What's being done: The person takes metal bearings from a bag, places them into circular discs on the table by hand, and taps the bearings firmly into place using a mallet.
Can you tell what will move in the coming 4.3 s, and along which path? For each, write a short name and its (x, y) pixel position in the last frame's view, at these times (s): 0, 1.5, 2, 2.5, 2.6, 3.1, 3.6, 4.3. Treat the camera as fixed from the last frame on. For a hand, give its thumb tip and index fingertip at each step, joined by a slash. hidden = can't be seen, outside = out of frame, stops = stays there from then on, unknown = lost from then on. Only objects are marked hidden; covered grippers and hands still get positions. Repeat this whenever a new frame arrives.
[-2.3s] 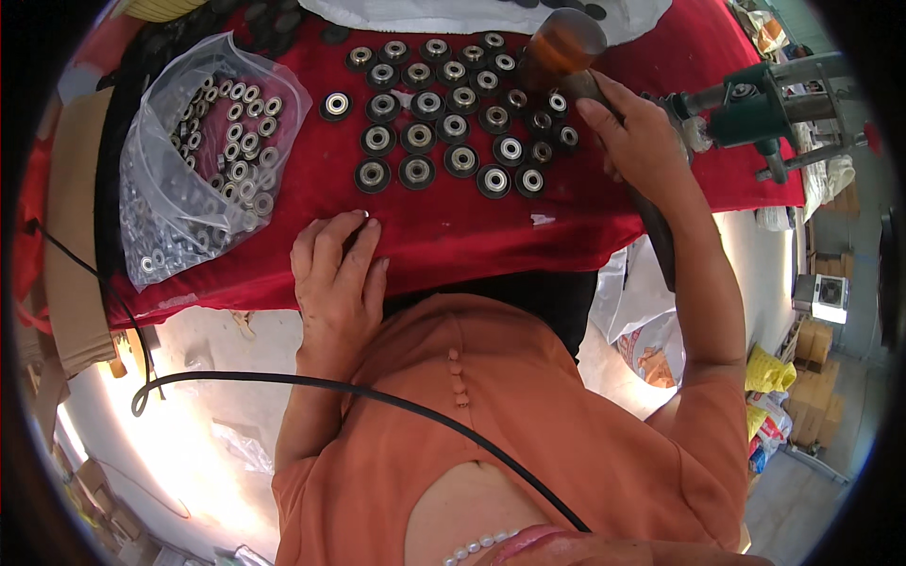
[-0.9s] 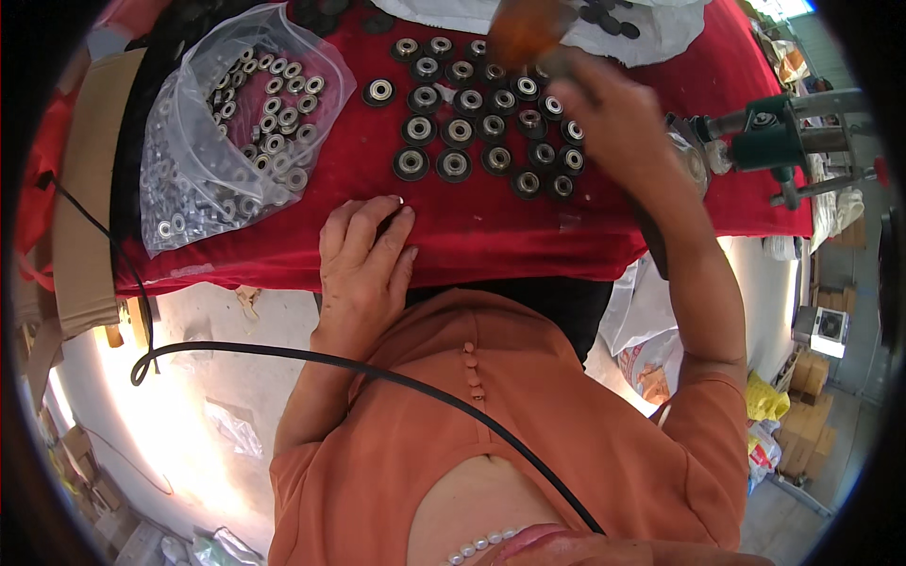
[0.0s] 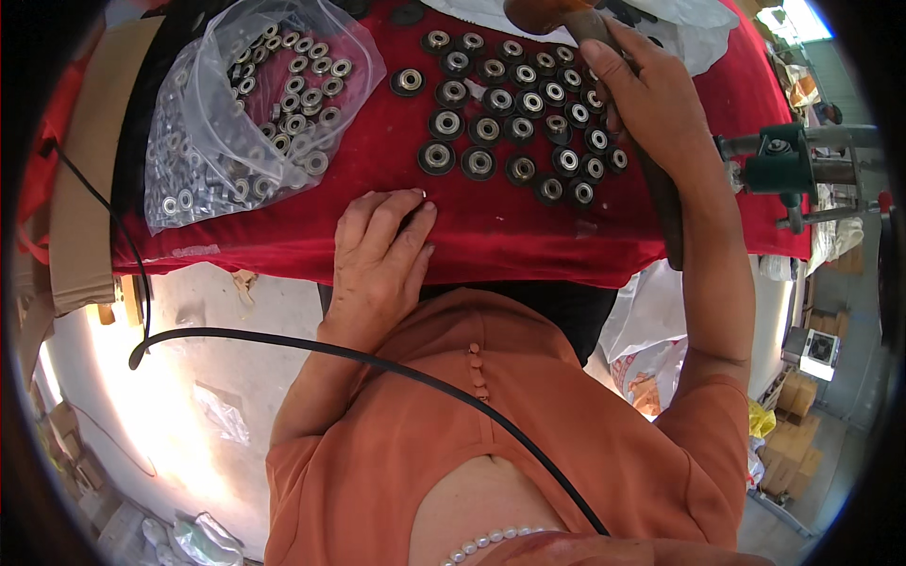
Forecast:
mallet with amber head: (602, 50) (461, 85) (506, 29) (574, 21) (619, 65) (651, 144) (621, 152) (620, 162)
left hand: (422, 248)/(434, 209) (425, 248)/(435, 207) (426, 249)/(437, 208) (422, 252)/(435, 209) (423, 252)/(437, 211) (444, 243)/(452, 198) (491, 236)/(502, 194) (502, 234)/(518, 196)
right hand: (570, 57)/(576, 37) (456, 86)/(460, 52) (486, 31)/(496, 26) (504, 5)/(504, 16) (581, 9)/(570, 19) (652, 144)/(650, 114) (611, 163)/(618, 133) (613, 170)/(619, 144)

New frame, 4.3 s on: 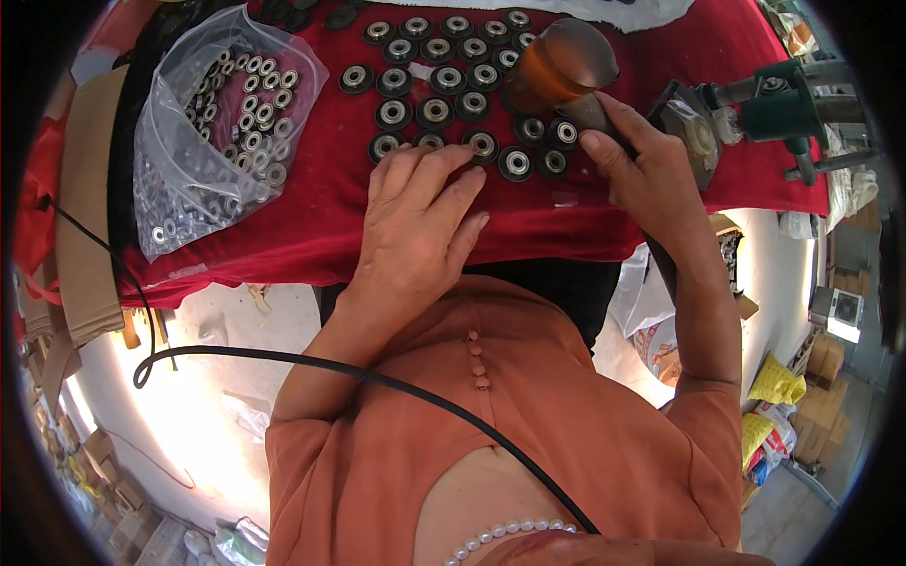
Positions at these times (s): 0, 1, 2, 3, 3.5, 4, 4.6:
mallet with amber head: (595, 122) (625, 99) (581, 109) (448, 85) (546, 92) (516, 48) (384, 53)
left hand: (472, 216)/(480, 174) (385, 223)/(382, 199) (377, 221)/(374, 199) (381, 229)/(377, 204) unknown
right hand: (584, 132)/(592, 102) (603, 119)/(613, 82) (578, 125)/(580, 81) (445, 109)/(448, 53) (540, 118)/(549, 77) (502, 56)/(511, 28) (377, 54)/(397, 34)

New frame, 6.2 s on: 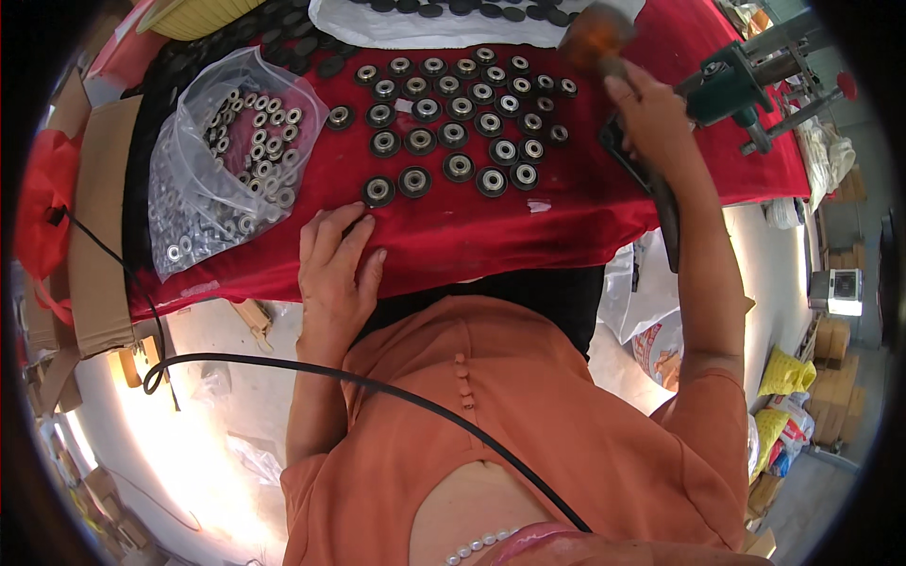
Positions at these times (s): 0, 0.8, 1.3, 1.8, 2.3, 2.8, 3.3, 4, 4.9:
mallet with amber head: (620, 82) (514, 62) (482, 36) (502, 36) (301, 121) (35, 314) (34, 292) hidden hidden
left hand: (376, 252)/(371, 219) (378, 252)/(373, 216) (379, 254)/(369, 222) (372, 268)/(362, 242) (404, 242)/(400, 174) (46, 311)/(55, 279) (44, 299)/(47, 287) (422, 197)/(377, 136) (403, 149)/(352, 99)
right hand: (607, 79)/(613, 67) (496, 59)/(501, 48) (474, 42)/(477, 26) (489, 42)/(492, 18) (303, 108)/(305, 141) (375, 227)/(342, 217) (411, 252)/(392, 236) (578, 200)/(582, 176) (526, 209)/(529, 172)

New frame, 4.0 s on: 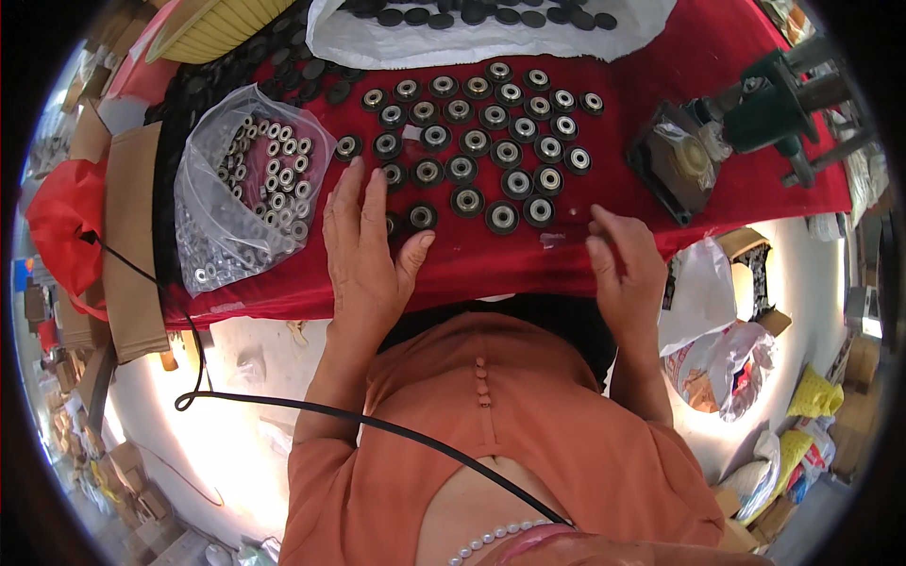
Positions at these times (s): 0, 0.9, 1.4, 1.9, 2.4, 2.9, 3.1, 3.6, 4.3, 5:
black round plastic cap: (440, 21) (440, 21) (440, 21) (440, 21) (445, 20) (450, 24) (452, 22) (492, 64) (479, 87) (483, 88)
black round plastic cap: (338, 93) (338, 93) (338, 93) (313, 71) hidden hidden hidden (351, 76) (347, 87) hidden
left hand: (430, 231)/(380, 172) (409, 180)/(356, 129) (340, 102)/(321, 89) (335, 103)/(328, 86) (328, 98)/(328, 79) (351, 107)/(351, 99) (355, 106)/(350, 99) (364, 97)/(360, 87) (348, 106)/(346, 94) (361, 98)/(360, 87)
right hand: (595, 234)/(600, 207) (541, 239)/(544, 200) (543, 225)/(547, 194) (545, 219)/(548, 193) (452, 29)/(453, 14) (452, 32)/(456, 18) (457, 27)/(464, 19) (503, 69)/(501, 53) (505, 107)/(488, 91) (421, 27)/(422, 13)

